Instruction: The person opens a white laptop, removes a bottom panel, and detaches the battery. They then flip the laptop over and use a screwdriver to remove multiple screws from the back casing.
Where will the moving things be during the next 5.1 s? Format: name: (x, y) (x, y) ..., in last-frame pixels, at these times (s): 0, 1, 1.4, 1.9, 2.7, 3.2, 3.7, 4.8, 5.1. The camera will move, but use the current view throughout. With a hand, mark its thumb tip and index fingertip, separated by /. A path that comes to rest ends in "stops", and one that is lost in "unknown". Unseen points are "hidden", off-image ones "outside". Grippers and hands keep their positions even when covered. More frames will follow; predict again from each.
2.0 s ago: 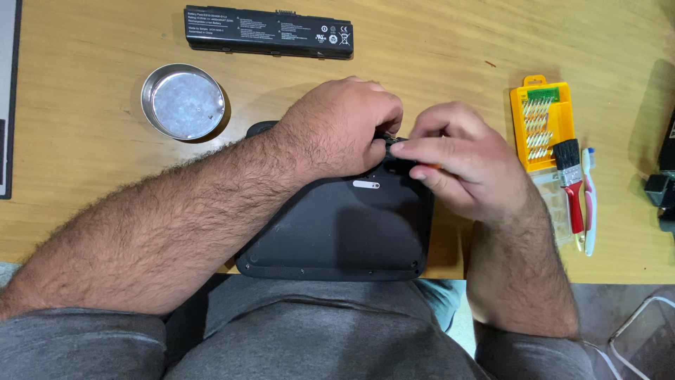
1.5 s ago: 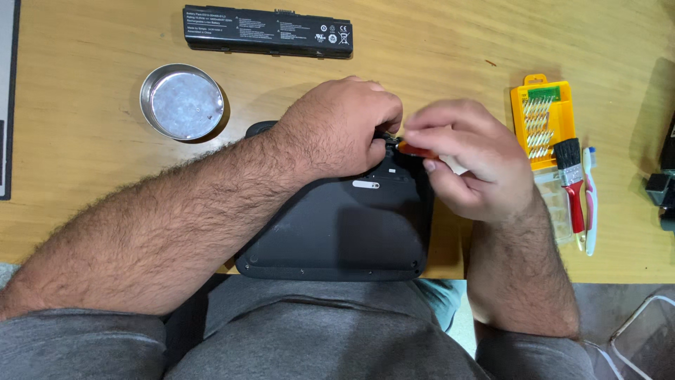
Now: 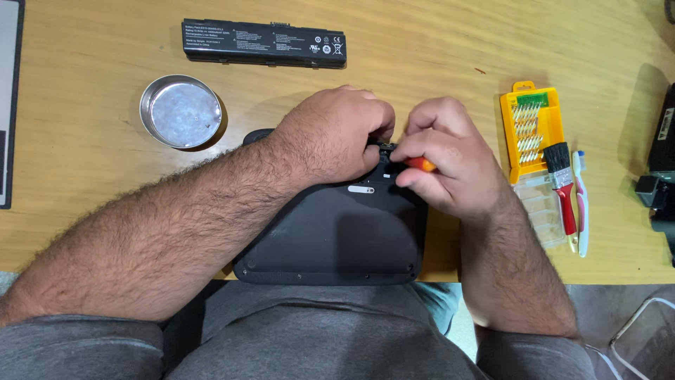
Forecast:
orange and red screwdriver: (416, 163) (413, 155) (410, 152) (406, 154) (401, 153) (375, 149) stops
left hand: (369, 151)/(378, 140) (364, 150)/(379, 141) (364, 151)/(382, 142) (345, 150)/(370, 132) (324, 148)/(338, 130) (311, 147)/(331, 133) (309, 149)/(329, 138) stops
right hand: (402, 181)/(392, 153) (439, 161)/(427, 169) (430, 160)/(416, 166) (421, 161)/(414, 168) (417, 162)/(415, 168) (388, 160)/(388, 159) (385, 161)/(386, 160) (381, 158)/(380, 155) (361, 167)/(382, 142)

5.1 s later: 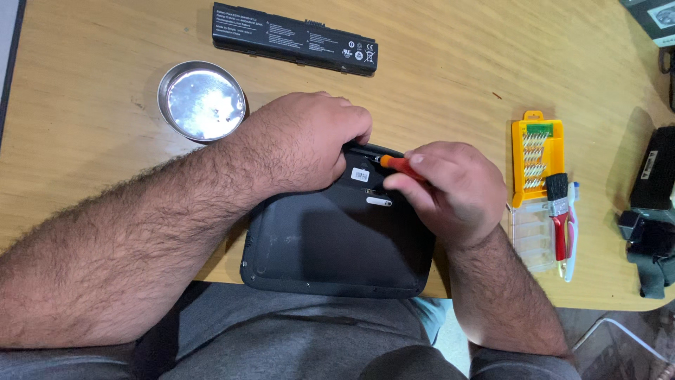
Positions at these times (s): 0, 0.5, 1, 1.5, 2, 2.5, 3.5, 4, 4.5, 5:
left hand: (331, 156)/(352, 146) (331, 156)/(352, 147) (348, 152)/(357, 139) (349, 152)/(354, 145) (389, 171)/(440, 101) (401, 179)/(423, 140) (403, 172)/(418, 135) (388, 173)/(439, 115) (393, 169)/(441, 111) (404, 180)/(427, 126)
right hand: (385, 181)/(412, 159) (418, 161)/(410, 151) (431, 179)/(410, 160) (438, 167)/(415, 162) (412, 171)/(403, 169) (401, 187)/(415, 157) (415, 183)/(409, 157) (423, 169)/(404, 164) (423, 159)/(412, 157) (408, 173)/(407, 156)

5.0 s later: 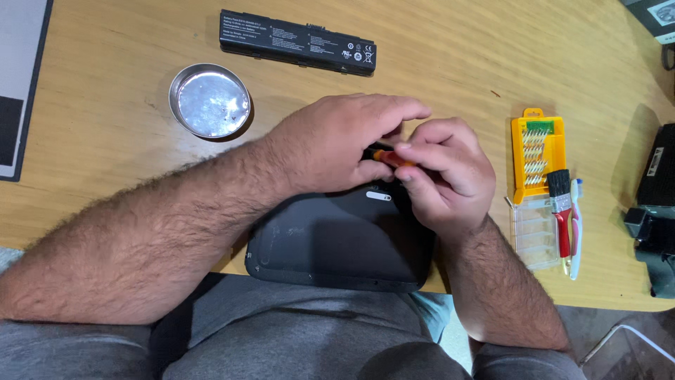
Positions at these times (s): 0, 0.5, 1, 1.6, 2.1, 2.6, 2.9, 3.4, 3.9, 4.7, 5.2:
orange and red screwdriver: (389, 157) (387, 158) (386, 156) (385, 157) (394, 159) (411, 158) (431, 157) (445, 154) (446, 152) (462, 163) (445, 172)
left hand: (400, 174)/(421, 120) (393, 171)/(417, 117) (390, 170)/(415, 112) (391, 170)/(422, 112) (397, 177)/(420, 108) (328, 97)/(348, 85) (331, 139)/(346, 134) (377, 176)/(382, 158) (223, 94)/(219, 94) (328, 144)/(331, 133) (329, 155)/(331, 143)
right hand: (402, 165)/(401, 148) (398, 170)/(398, 153) (398, 178)/(397, 153) (401, 174)/(398, 154) (390, 172)/(392, 144) (426, 164)/(423, 137) (457, 168)/(461, 140) (486, 158)/(482, 136) (476, 163)/(483, 136) (452, 154)/(461, 147) (439, 165)/(436, 169)

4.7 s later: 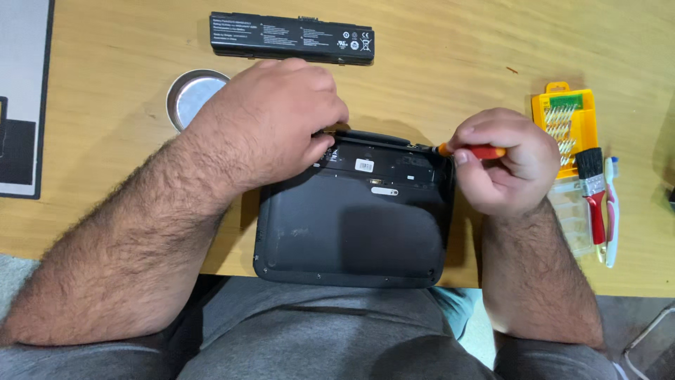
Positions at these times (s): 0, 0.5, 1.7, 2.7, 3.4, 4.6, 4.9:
orange and red screwdriver: (468, 152) (450, 163) (435, 167) (422, 177) (423, 155) (342, 142) (344, 141)
left hand: (324, 142)/(328, 129) (328, 152)/(330, 139) (315, 142)/(333, 138) (373, 189)/(366, 160) (192, 90)/(182, 103) (296, 127)/(306, 135) (291, 128)/(306, 134)
right hand: (457, 143)/(466, 135) (444, 156)/(440, 160) (451, 191)/(437, 169) (434, 185)/(414, 178) (427, 169)/(415, 152) (344, 145)/(341, 130) (343, 142)/(342, 128)

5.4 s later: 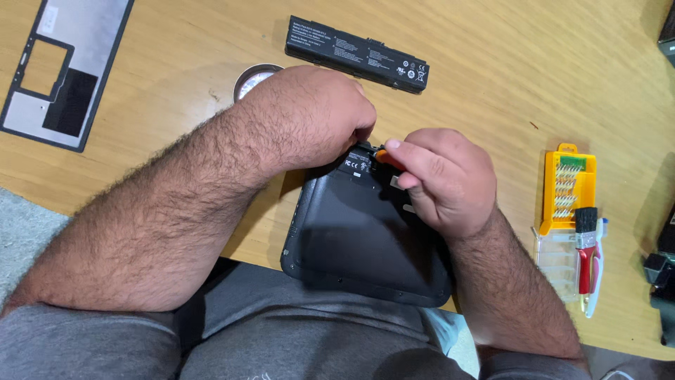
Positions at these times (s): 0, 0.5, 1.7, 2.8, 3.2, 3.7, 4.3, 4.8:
orange and red screwdriver: (387, 157) (381, 158) (397, 158) (399, 153) (393, 154) (400, 157) (402, 156) (408, 155)
left hand: (346, 137)/(350, 142) (340, 138)/(352, 141) (402, 170)/(399, 138) (390, 157)/(446, 99) (400, 178)/(449, 108) (396, 163)/(435, 119) (405, 165)/(436, 123) (401, 161)/(439, 105)
right hand: (404, 177)/(391, 145) (382, 181)/(384, 155) (402, 174)/(401, 147) (424, 152)/(399, 148) (406, 167)/(402, 150) (408, 174)/(406, 147) (409, 174)/(406, 142) (396, 164)/(404, 122)

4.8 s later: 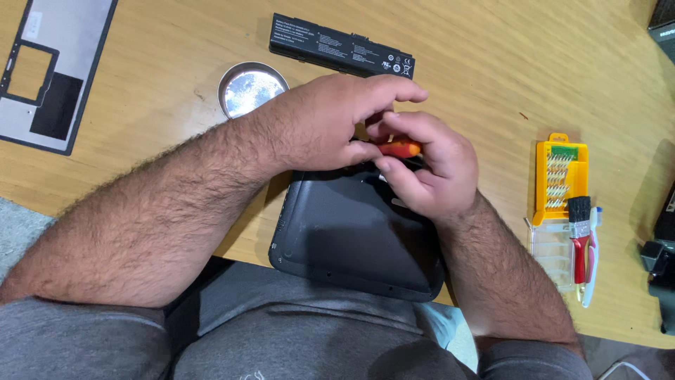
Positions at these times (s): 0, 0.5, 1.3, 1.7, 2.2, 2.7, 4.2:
orange and red screwdriver: (392, 149) (409, 147) (428, 141) (437, 140) (550, 171) (536, 180) (530, 189)
left hand: (387, 155)/(421, 98) (339, 128)/(377, 113) (271, 72)/(265, 78) (282, 56)/(282, 57) (362, 138)/(386, 126) (390, 141)/(407, 122) (403, 139)/(416, 121)
right hand: (381, 158)/(387, 116) (415, 148)/(421, 126) (440, 145)/(452, 124) (452, 143)/(463, 123) (577, 169)/(594, 155) (548, 180)/(554, 162) (553, 188)/(562, 167)

